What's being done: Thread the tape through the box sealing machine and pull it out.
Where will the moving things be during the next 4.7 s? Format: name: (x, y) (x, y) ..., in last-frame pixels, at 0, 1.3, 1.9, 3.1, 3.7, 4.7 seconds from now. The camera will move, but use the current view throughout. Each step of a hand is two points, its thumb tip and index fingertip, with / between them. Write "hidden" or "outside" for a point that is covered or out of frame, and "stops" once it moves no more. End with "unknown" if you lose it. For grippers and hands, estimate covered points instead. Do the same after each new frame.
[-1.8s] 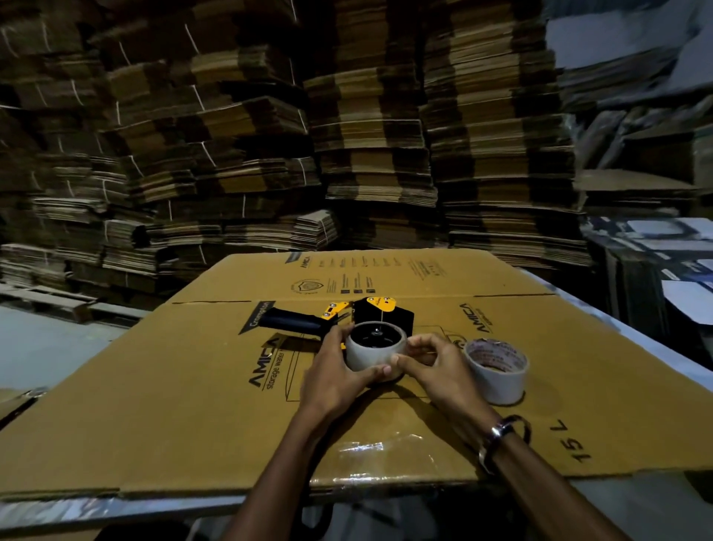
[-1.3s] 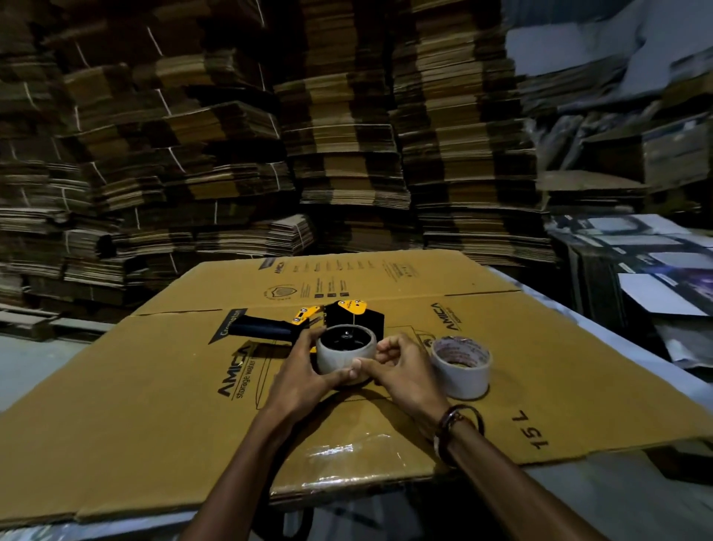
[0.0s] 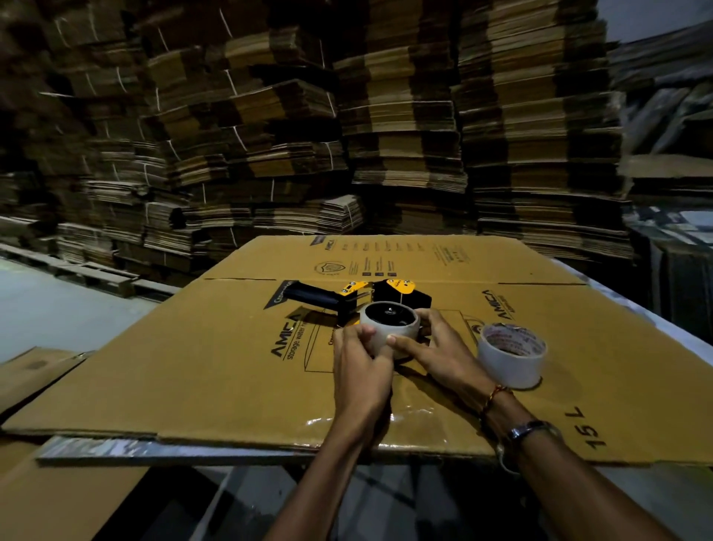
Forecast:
left hand: (384, 335)/(376, 327) (386, 335)/(370, 295) (405, 331)/(368, 306) (397, 341)/(377, 298) (391, 351)/(380, 299) (402, 349)/(371, 294)
right hand: (387, 338)/(405, 313) (392, 339)/(396, 309) (404, 338)/(408, 333) (396, 331)/(416, 319) (392, 339)/(417, 320) (393, 340)/(417, 323)

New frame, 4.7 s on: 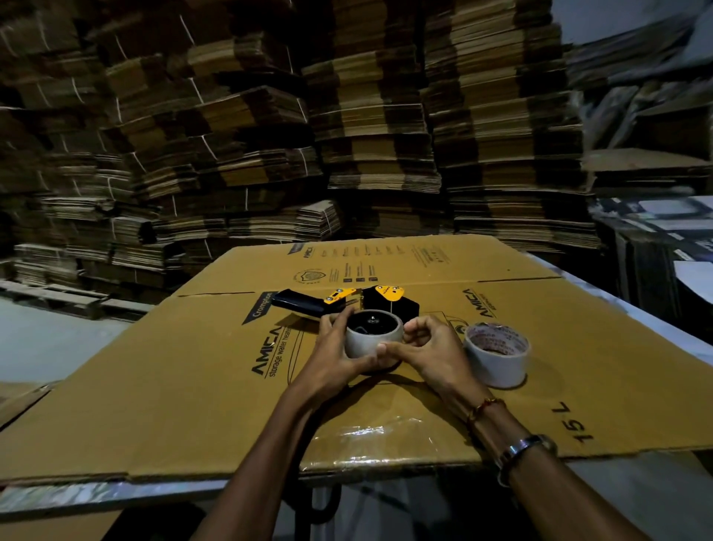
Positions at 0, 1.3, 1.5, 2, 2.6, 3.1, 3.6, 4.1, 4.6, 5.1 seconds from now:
clear tape roll with black hub: (373, 335) (376, 339) (375, 339) (374, 338) (372, 339) (367, 343) stops
left hand: (388, 357)/(353, 302) (386, 369)/(357, 301) (392, 366)/(361, 305) (393, 367)/(360, 306) (379, 370)/(357, 309) (348, 355)/(333, 311) (350, 351)/(354, 325) (350, 346)/(355, 329) (356, 361)/(357, 327) (351, 351)/(343, 341)
right hand: (378, 349)/(401, 329) (376, 355)/(394, 322) (377, 355)/(397, 324) (375, 357)/(397, 327) (377, 356)/(397, 321) (397, 345)/(377, 332) (394, 348)/(374, 339) (395, 347)/(374, 337) (395, 347)/(375, 339) (381, 352)/(370, 339)

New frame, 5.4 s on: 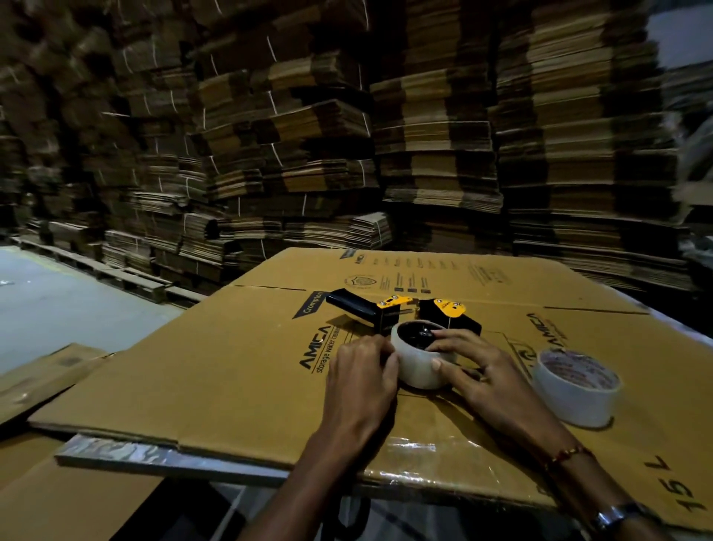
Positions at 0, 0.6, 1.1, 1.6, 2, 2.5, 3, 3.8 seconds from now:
left hand: (397, 351)/(397, 345) (402, 362)/(396, 354) (394, 357)/(397, 352) (393, 353)/(395, 355) (390, 358)/(394, 358) (395, 349)/(393, 346) (402, 358)/(397, 351) (382, 354)/(384, 356)
right hand: (436, 363)/(425, 349) (438, 362)/(427, 350) (438, 363)/(426, 355) (398, 370)/(411, 309) (401, 369)/(397, 323) (402, 370)/(397, 325) (402, 375)/(398, 325) (408, 379)/(396, 328)

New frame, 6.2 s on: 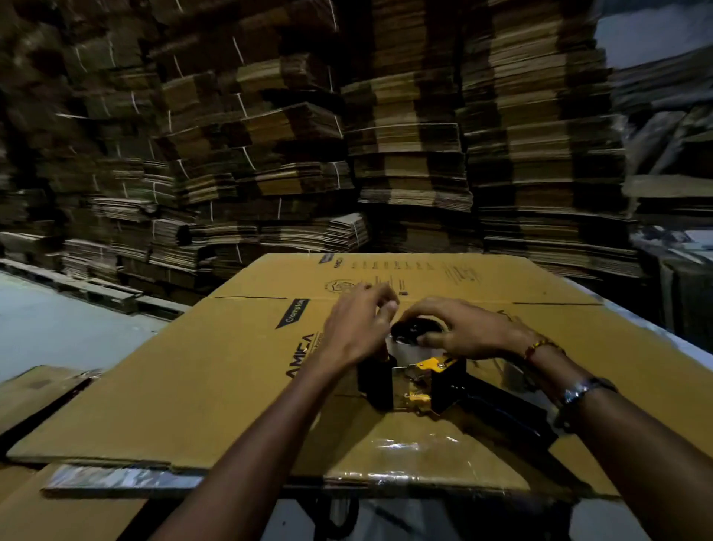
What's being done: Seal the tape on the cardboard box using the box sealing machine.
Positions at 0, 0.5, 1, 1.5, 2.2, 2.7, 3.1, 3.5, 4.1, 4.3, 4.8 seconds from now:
black and yellow tape dispenser: (426, 382) (398, 389) (414, 390) (414, 383) (413, 380) (411, 381) (415, 382) (414, 383) (431, 377) stops
clear tape roll with black hub: (414, 340) (417, 336) (407, 346) (384, 339) (385, 339) (392, 341) (393, 341) (396, 342) (396, 338) (401, 339) (406, 340)
left hand: (396, 300)/(398, 302) (404, 329)/(405, 331) (391, 329)/(392, 331) (383, 342)/(375, 344) (382, 343)/(384, 350) (386, 341)/(378, 321) (384, 338)/(370, 316) (384, 337)/(371, 318) (416, 343)/(414, 332) (411, 348)/(412, 327) (408, 347)/(409, 322)
right hand: (416, 336)/(399, 325) (395, 361)/(393, 368) (396, 394)/(406, 346) (428, 369)/(415, 341) (410, 359)/(414, 358) (408, 369)/(413, 364) (414, 373)/(419, 381) (430, 386)/(429, 396) (433, 388)/(443, 404) (437, 395)/(451, 410) (451, 419)/(470, 433)

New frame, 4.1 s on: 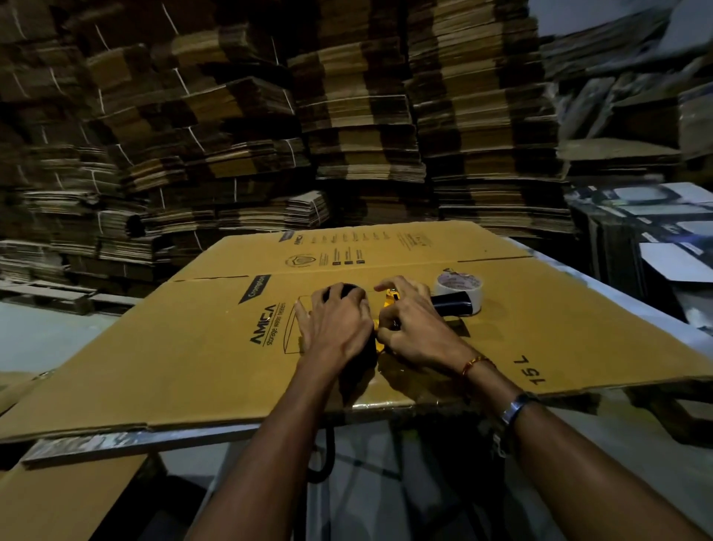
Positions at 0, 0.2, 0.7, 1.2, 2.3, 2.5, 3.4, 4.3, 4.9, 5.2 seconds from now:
black and yellow tape dispenser: (379, 326) (378, 328) (381, 328) (381, 327) (368, 330) (368, 330) (358, 329) (353, 329) (354, 324) (349, 305)
clear tape roll with black hub: (346, 296) (351, 295) (356, 297) (356, 296) (343, 302) (343, 302) (344, 300) (339, 299) (333, 294) (329, 277)
left hand: (364, 298)/(364, 290) (360, 303)/(362, 286) (359, 303)/(359, 282) (358, 300)/(357, 281) (390, 401)/(378, 398) (360, 408)/(362, 407) (296, 360)/(291, 362) (303, 348)/(302, 348) (294, 338)/(294, 338) (291, 306)/(289, 307)
right hand: (380, 334)/(387, 344) (383, 339)/(394, 348) (394, 355)/(408, 363) (400, 381)/(418, 392) (375, 383)/(387, 399) (353, 391)/(373, 398) (400, 340)/(372, 302) (373, 339)/(370, 305) (383, 331)/(389, 324) (380, 310)/(386, 312)

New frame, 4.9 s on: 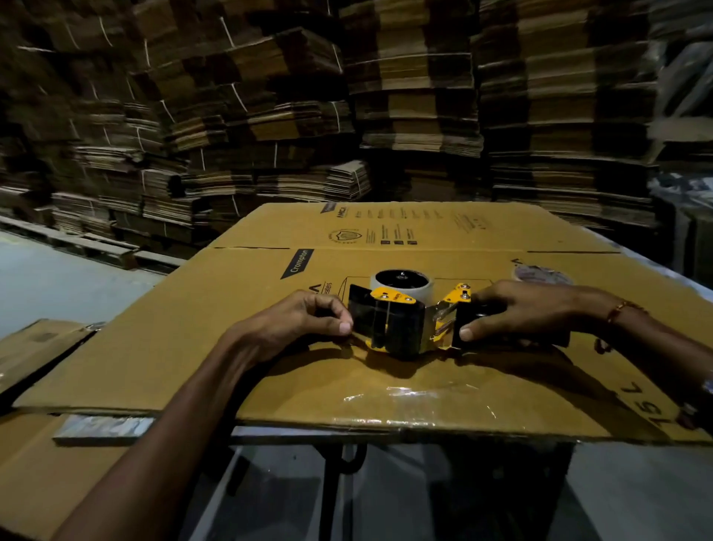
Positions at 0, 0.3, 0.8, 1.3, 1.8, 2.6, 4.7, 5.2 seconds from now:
black and yellow tape dispenser: (421, 321) (412, 297) (420, 211) (437, 200) (389, 207) (424, 256) (472, 259) (494, 206)
clear tape roll with black hub: (401, 284) (394, 262) hidden hidden hidden hidden hidden hidden
left hand: (348, 330)/(349, 330) (347, 293)/(344, 293) (359, 209)/(366, 209) (387, 175)/(398, 202) (378, 205)/(384, 203) (418, 230)/(420, 252) (450, 250)/(458, 264) (477, 191)/(481, 240)
right hand: (460, 335)/(461, 324) (452, 306)/(456, 309) (448, 238)/(476, 269) (460, 247)/(520, 253) (408, 243)/(434, 247) (424, 286)/(406, 367) (501, 326)/(494, 342) unknown

